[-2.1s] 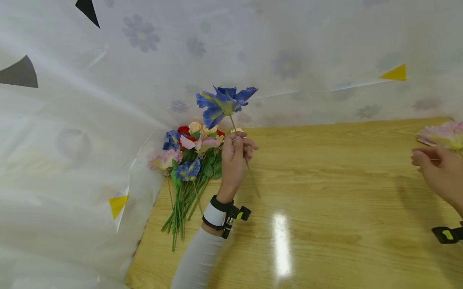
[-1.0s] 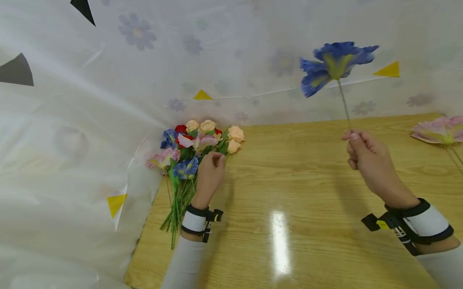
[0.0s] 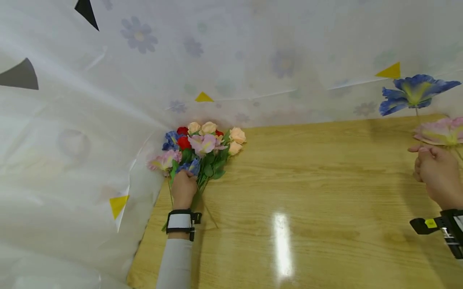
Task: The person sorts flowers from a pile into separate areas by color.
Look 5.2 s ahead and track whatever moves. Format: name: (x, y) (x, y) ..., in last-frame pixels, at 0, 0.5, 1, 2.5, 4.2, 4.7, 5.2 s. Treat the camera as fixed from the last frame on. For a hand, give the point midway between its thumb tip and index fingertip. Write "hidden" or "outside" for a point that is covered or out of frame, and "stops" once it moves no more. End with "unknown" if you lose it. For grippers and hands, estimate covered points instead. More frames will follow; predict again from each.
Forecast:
blue iris flower: (415, 104) (402, 124) (390, 134) stops
pink iris flower: (203, 148) (190, 124) (189, 111) (268, 106) hidden hidden (439, 126)
blue iris flower: (190, 168) (190, 168) (190, 168) (190, 168) (187, 169) (177, 155) (182, 151)
left hand: (195, 177) (184, 155) (198, 149) (266, 154) (194, 192) (190, 176) (199, 170)
right hand: (418, 148) (411, 160) (402, 169) (307, 177) unknown

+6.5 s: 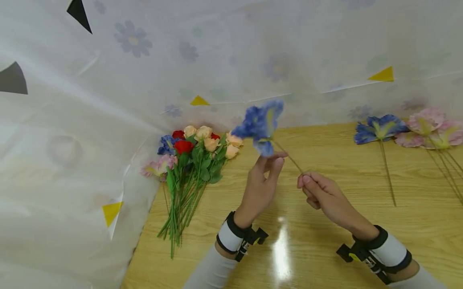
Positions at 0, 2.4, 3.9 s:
blue iris flower: (263, 133) (363, 149) (362, 149)
peach rose with leafy stem: (203, 135) (190, 122) (278, 107)
left hand: (283, 158) (195, 166) (226, 165)
right hand: (306, 185) (400, 182) (307, 186)

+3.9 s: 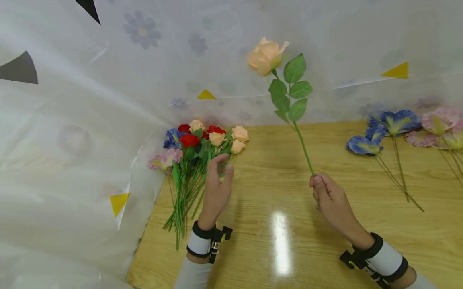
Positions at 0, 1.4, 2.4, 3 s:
peach rose with leafy stem: (287, 103) (341, 141) hidden (349, 152)
pink iris flower: (165, 162) (167, 160) (172, 131) (234, 127)
left hand: (233, 161) (174, 193) (194, 169) (263, 171)
right hand: (315, 184) (365, 191) unknown

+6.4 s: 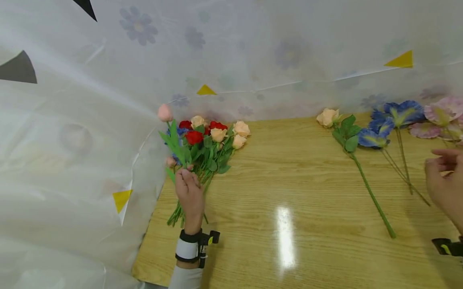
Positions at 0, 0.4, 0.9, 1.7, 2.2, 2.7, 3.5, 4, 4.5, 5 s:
pink tulip: (177, 147) (244, 138) (263, 146) (295, 138) (319, 153) (315, 158) stops
pink tulip: (172, 173) (172, 173) (172, 173) (172, 173) (172, 173) (173, 179) (156, 160) (212, 145) (264, 142) (323, 121)
left hand: (192, 170) (255, 164) (282, 169) (225, 173) (187, 194) (186, 195) (177, 182) (233, 176) (278, 173) (221, 179)

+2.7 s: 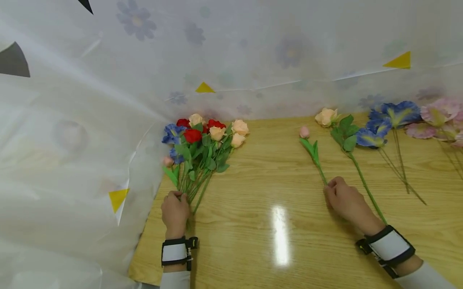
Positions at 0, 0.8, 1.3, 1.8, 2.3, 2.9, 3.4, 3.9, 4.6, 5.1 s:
pink tulip: (174, 177) (158, 158) (218, 143) (269, 140) (326, 120) (337, 137) (335, 139) (321, 147) (321, 157) (322, 157)
peach rose with bud and leaves: (237, 131) (237, 131) (237, 131) (237, 131) (237, 131) (237, 131) (227, 139) (196, 114) (212, 102) (251, 88)
left hand: (184, 195) (176, 181) (234, 175) (280, 172) (221, 178) (208, 193) (207, 187) (203, 180) (220, 178) (251, 180)
right hand: (329, 186) (323, 192) (288, 196) (290, 198) (335, 182) (346, 183) (345, 180) (335, 184) (329, 189) (309, 184)

